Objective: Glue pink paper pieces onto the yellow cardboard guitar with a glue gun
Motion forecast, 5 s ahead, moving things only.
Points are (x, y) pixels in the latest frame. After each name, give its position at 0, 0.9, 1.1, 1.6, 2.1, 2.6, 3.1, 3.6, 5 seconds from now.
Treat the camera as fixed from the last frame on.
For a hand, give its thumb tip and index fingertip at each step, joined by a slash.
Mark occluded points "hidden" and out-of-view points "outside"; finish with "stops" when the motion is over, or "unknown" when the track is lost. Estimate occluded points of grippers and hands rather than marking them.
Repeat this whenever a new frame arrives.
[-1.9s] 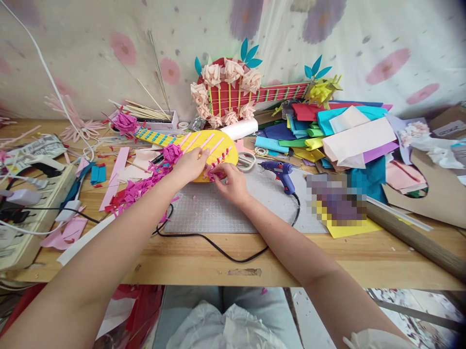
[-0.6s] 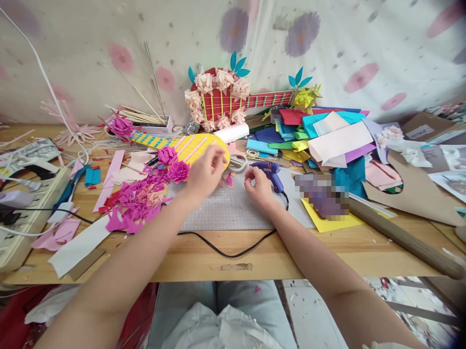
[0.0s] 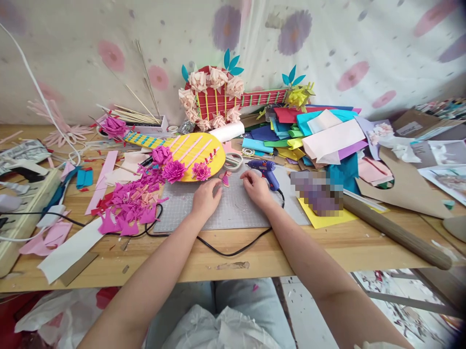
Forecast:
left hand: (219, 190)/(222, 182) (218, 189)/(219, 176) (221, 188)/(222, 178) (216, 189)/(217, 175) (219, 191)/(220, 182) (222, 192)/(223, 180) (220, 194)/(221, 175) (227, 187)/(216, 174) (226, 183)/(215, 174)
right hand: (245, 181)/(241, 180) (229, 185)/(224, 181) (231, 185)/(225, 181) (228, 187)/(223, 181) (232, 185)/(228, 180) (232, 185)/(228, 182) (225, 194)/(221, 181) (227, 183)/(230, 177) (245, 182)/(244, 179)

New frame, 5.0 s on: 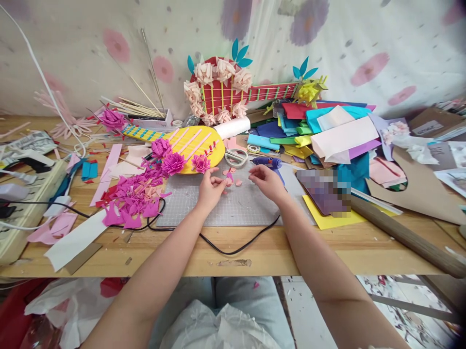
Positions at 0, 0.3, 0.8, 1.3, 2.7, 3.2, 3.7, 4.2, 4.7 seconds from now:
blue hot glue gun: (272, 163) (270, 165) (277, 160) (261, 177) (267, 171) (276, 163) stops
left hand: (230, 180)/(219, 170) (229, 180)/(220, 171) (228, 181)/(219, 171) (229, 181)/(219, 171) (233, 184)/(227, 173) (231, 181)/(230, 180) (229, 169)/(224, 172) (225, 168)/(224, 167) (218, 170)/(208, 152)
right hand: (249, 179)/(249, 175) (270, 184)/(277, 187) (266, 167)/(267, 173) (252, 185)/(255, 186) (257, 177)/(262, 183) (266, 166)/(270, 173) (255, 184)/(267, 183) (224, 169)/(226, 171) (227, 164)/(232, 163)

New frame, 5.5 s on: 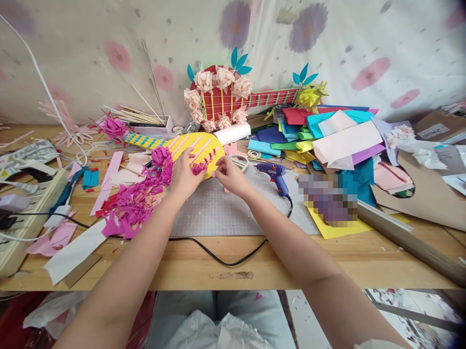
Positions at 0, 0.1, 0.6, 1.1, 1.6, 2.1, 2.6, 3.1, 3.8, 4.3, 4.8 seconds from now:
left hand: (203, 170)/(196, 150) (203, 170)/(195, 150) (196, 168)/(196, 150) (206, 176)/(211, 175) (196, 184)/(207, 179) stops
right hand: (216, 173)/(217, 167) (215, 174)/(216, 167) (217, 169)/(219, 163) (223, 165)/(217, 158) (212, 166)/(205, 162) (207, 167)/(200, 162) (207, 165)/(204, 160) (205, 168)/(207, 161) (203, 167)/(211, 163) (204, 166)/(209, 162) (211, 169)/(207, 160)

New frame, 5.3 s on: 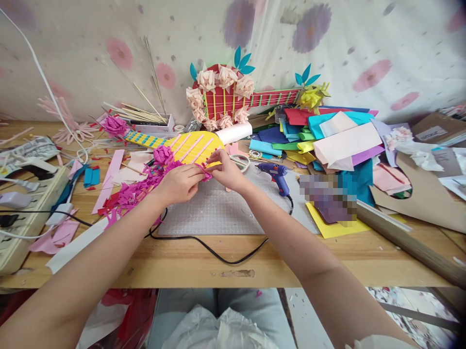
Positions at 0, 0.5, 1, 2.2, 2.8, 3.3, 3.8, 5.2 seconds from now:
blue hot glue gun: (276, 171) (276, 171) (276, 171) (276, 171) (276, 171) (276, 171) (264, 183) (260, 183)
small pink paper petal: hidden hidden (234, 189) (227, 186) stops
left hand: (195, 183)/(209, 178) (213, 188)/(224, 181) (233, 193)/(236, 187) (229, 187)/(223, 175) (231, 187)/(231, 185) (229, 184)/(229, 185) stops
right hand: (214, 173)/(212, 159) (240, 177)/(244, 174) (248, 188)/(243, 186) (250, 189)/(243, 185) (256, 187)/(253, 184) (271, 178)/(278, 178) (255, 190)/(258, 190) (251, 190)/(252, 189)

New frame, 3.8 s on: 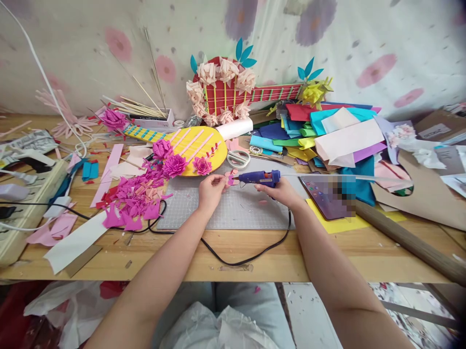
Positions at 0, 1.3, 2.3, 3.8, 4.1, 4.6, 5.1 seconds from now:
blue hot glue gun: (264, 178) (259, 178) hidden (276, 167) stops
small pink paper petal: (226, 179) (228, 179) (225, 179) hidden hidden (207, 162) (202, 162)
left hand: (227, 177)/(226, 179) (228, 179)/(228, 180) (230, 183)/(226, 177) (201, 157)/(207, 147) (202, 165)/(211, 151) (201, 172)/(209, 161) (198, 180)/(207, 170)

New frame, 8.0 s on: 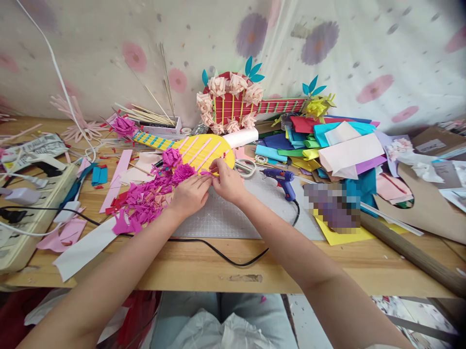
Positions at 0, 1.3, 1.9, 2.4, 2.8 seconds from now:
left hand: (205, 189)/(214, 180) (202, 187)/(213, 178) (201, 163)/(206, 153) (195, 160)/(199, 145) (239, 199)/(249, 192)
right hand: (217, 178)/(211, 170) (240, 175)/(237, 168) (258, 190)/(259, 191) (270, 206)/(271, 206) (265, 206)/(271, 207)

